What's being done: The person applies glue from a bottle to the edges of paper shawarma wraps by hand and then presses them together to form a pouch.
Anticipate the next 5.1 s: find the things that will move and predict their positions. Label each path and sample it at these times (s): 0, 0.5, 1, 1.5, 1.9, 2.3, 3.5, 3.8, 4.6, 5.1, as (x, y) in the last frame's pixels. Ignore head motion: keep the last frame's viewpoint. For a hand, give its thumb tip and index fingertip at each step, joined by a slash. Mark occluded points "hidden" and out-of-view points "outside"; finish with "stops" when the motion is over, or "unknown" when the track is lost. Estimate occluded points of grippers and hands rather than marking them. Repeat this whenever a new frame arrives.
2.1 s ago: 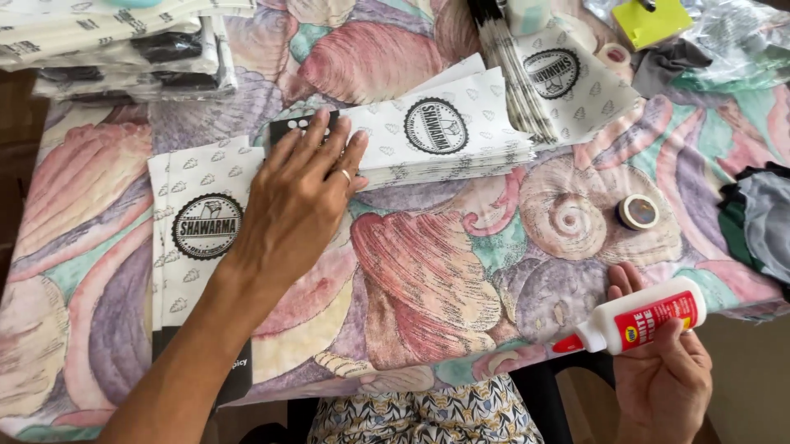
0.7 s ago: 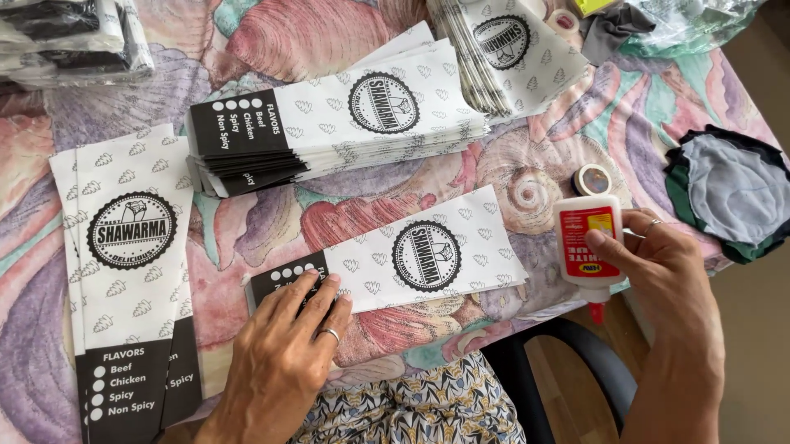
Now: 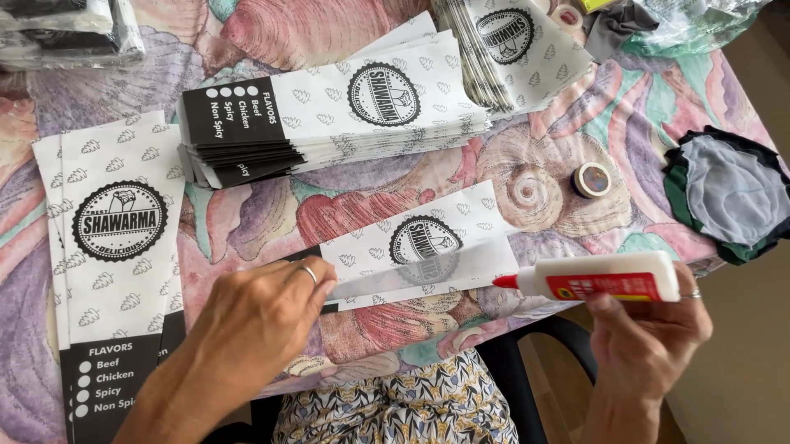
white glue bottle with red label and tip: (596, 280) (574, 282) (351, 311) (602, 226) stops
left hand: (324, 287)/(325, 282) (323, 267)/(314, 268) (330, 261)/(321, 268) (305, 308)/(334, 280) (311, 323)/(339, 303) (322, 322)/(341, 311) (331, 322)/(342, 307) (292, 345)/(316, 306) (306, 314)/(293, 310) (307, 315)/(291, 290)
right hand: (601, 301)/(642, 267) (577, 302)/(628, 264) (349, 343)/(377, 297) (613, 213)/(645, 188) (505, 305)/(501, 284) (497, 303)/(492, 289) (504, 308)/(494, 292) (499, 304)/(494, 294) (483, 285)/(493, 278) (431, 290)/(421, 212)

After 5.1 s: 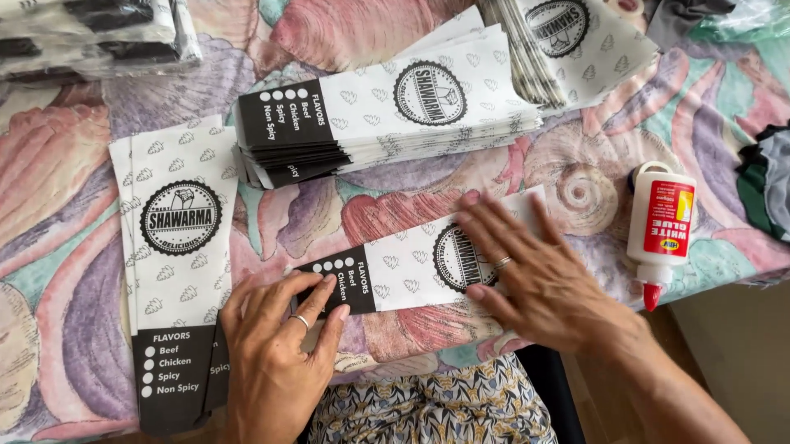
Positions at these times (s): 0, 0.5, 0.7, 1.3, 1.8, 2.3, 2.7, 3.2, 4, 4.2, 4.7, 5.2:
black and white paper shawarma wrap: (426, 265) (412, 265) (436, 261) (422, 264) (423, 265) (428, 320) (145, 292) (170, 286) stops
black and white paper shawarma wrap: (385, 102) (385, 102) (385, 102) (385, 102) (385, 102) (385, 102) (393, 142) (426, 258) stops
left hand: (345, 308)/(330, 283) (494, 277)/(480, 216) (440, 283)/(396, 231) (400, 304)/(356, 242) (397, 309)/(365, 251) (414, 344)/(426, 313) (112, 317)/(96, 339) (356, 320)/(383, 300) (362, 315)/(380, 300) (370, 310)/(391, 288) (395, 308)/(379, 300) (481, 260)/(467, 248)
right hand: (468, 287)/(459, 208) (491, 300)/(487, 210) (489, 300)/(493, 205) (470, 335)/(491, 199) (515, 374)/(526, 257) (518, 173)/(507, 125) (489, 162)/(447, 143) (560, 289)/(546, 273) (552, 292)/(544, 274) (545, 288)/(541, 273) (536, 285)/(525, 174) (547, 285)/(520, 183)

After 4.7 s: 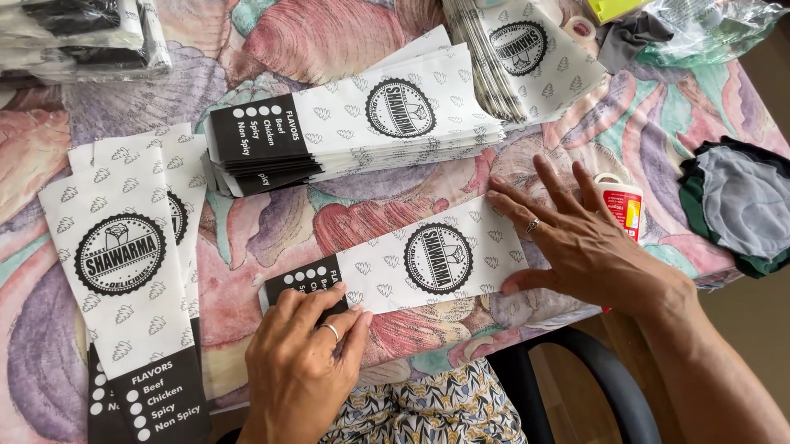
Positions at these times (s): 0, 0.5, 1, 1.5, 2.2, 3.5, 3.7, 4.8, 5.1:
white glue bottle with red label and tip: (618, 220) (618, 220) (618, 220) (618, 220) (612, 239) (592, 286) (621, 281) (387, 378) (490, 363)
left hand: (368, 317)/(352, 310) (452, 269)/(439, 258) (327, 314)/(287, 272) (325, 317)/(282, 273) (367, 335)/(363, 294) (345, 291)/(338, 283) (340, 288)/(334, 281) (349, 346)/(361, 303) (349, 354)/(358, 319)
right hand: (504, 292)/(492, 186) (514, 292)/(487, 195) (515, 286)/(490, 191) (396, 361)/(375, 244) (616, 219)/(610, 221) (601, 303)/(637, 272) (632, 295)/(668, 302) (416, 371)/(409, 328) (510, 352)/(506, 320)

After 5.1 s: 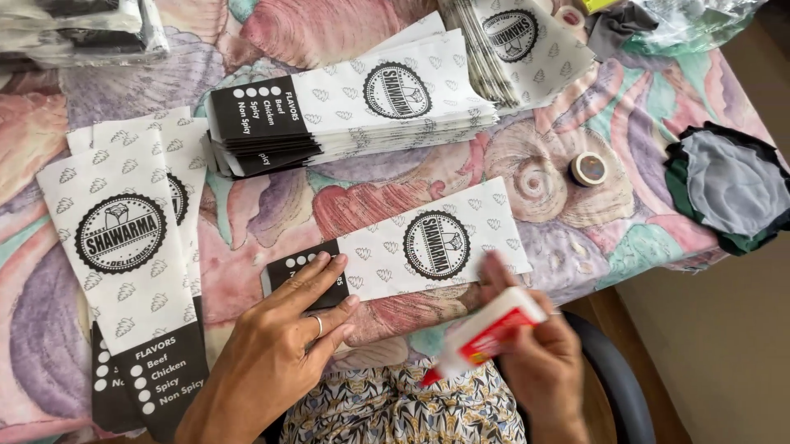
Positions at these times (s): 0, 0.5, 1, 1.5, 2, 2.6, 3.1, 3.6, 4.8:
white glue bottle with red label and tip: (488, 333) (602, 239) (608, 217) (608, 217) (601, 229) (615, 251) (596, 256) (389, 274) (627, 205)
black and white paper shawarma wrap: (397, 254) (397, 280) (145, 270) stops
black and white paper shawarma wrap: (354, 99) (354, 99) (354, 102) (401, 239) (403, 237) (404, 240) (408, 237) (408, 226) (406, 237)
left hand: (349, 331)/(358, 296) (372, 340)/(359, 324) (113, 323)/(75, 321) (355, 300)/(363, 274) (347, 294)/(364, 270) (344, 257)/(341, 254) (347, 251)/(341, 248) (349, 239)/(345, 240) (352, 295)/(365, 272)
right hand: (506, 325)/(502, 295) (594, 213)/(605, 217) (443, 133)/(394, 111) (479, 277)/(471, 248) (600, 245)/(629, 193) (617, 277)/(648, 241) (592, 273)/(626, 271) (386, 302)/(417, 257) (505, 266)/(499, 251)

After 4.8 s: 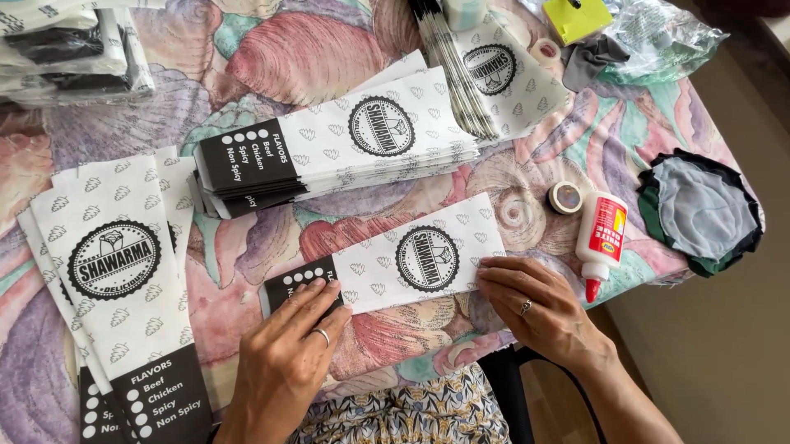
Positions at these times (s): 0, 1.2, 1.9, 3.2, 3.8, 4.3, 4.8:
white glue bottle with red label and tip: (601, 237) (601, 237) (601, 237) (601, 237) (624, 250) (564, 268) (550, 271)
black and white paper shawarma wrap: (389, 270) (388, 268) (387, 267) (145, 320) (146, 312) stops
black and white paper shawarma wrap: (339, 138) (339, 138) (339, 138) (398, 259) (401, 255) (404, 258) (408, 257)
left hand: (338, 325)/(349, 305) (344, 339)/(343, 308) (338, 303)/(271, 262) (108, 335)/(68, 301) (339, 303)/(353, 279) (336, 275)/(334, 266) (346, 266)/(330, 270)
right hand: (484, 298)/(478, 284) (433, 287)/(424, 209) (437, 297)/(454, 197) (476, 286)/(467, 262) (616, 254)/(636, 231) (554, 286)/(583, 262) (545, 288)/(583, 260)

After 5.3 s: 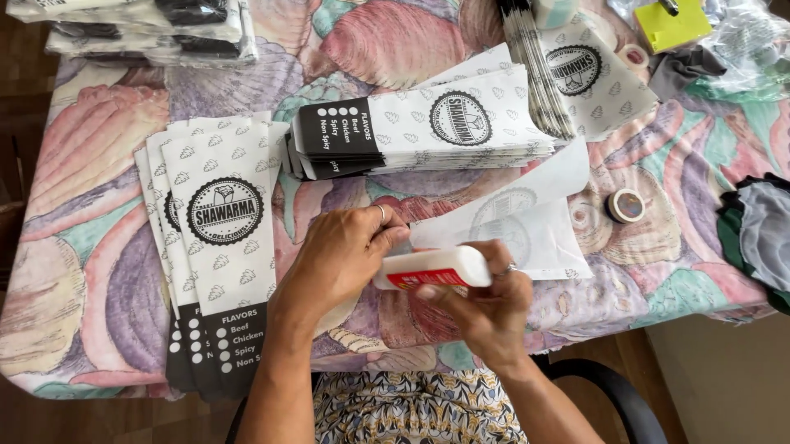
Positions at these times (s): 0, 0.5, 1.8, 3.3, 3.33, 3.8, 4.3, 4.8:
white glue bottle with red label and tip: (430, 270) (682, 248) stops
black and white paper shawarma wrap: (479, 234) (464, 244) (467, 242) (469, 257) stops
left hand: (404, 236)/(394, 236) (410, 284)/(415, 270) (415, 299)/(418, 276) (502, 282)/(443, 220) (494, 281)/(435, 221) (426, 283)/(343, 225) (424, 291)/(413, 223) (454, 312)/(448, 247)
right hand: (418, 293)/(447, 259) (692, 232)/(710, 222) (555, 281)/(546, 275) (490, 270)/(479, 209) (489, 273)/(481, 207) (482, 295)/(487, 206) (534, 320)/(598, 211) (577, 347)/(608, 275)

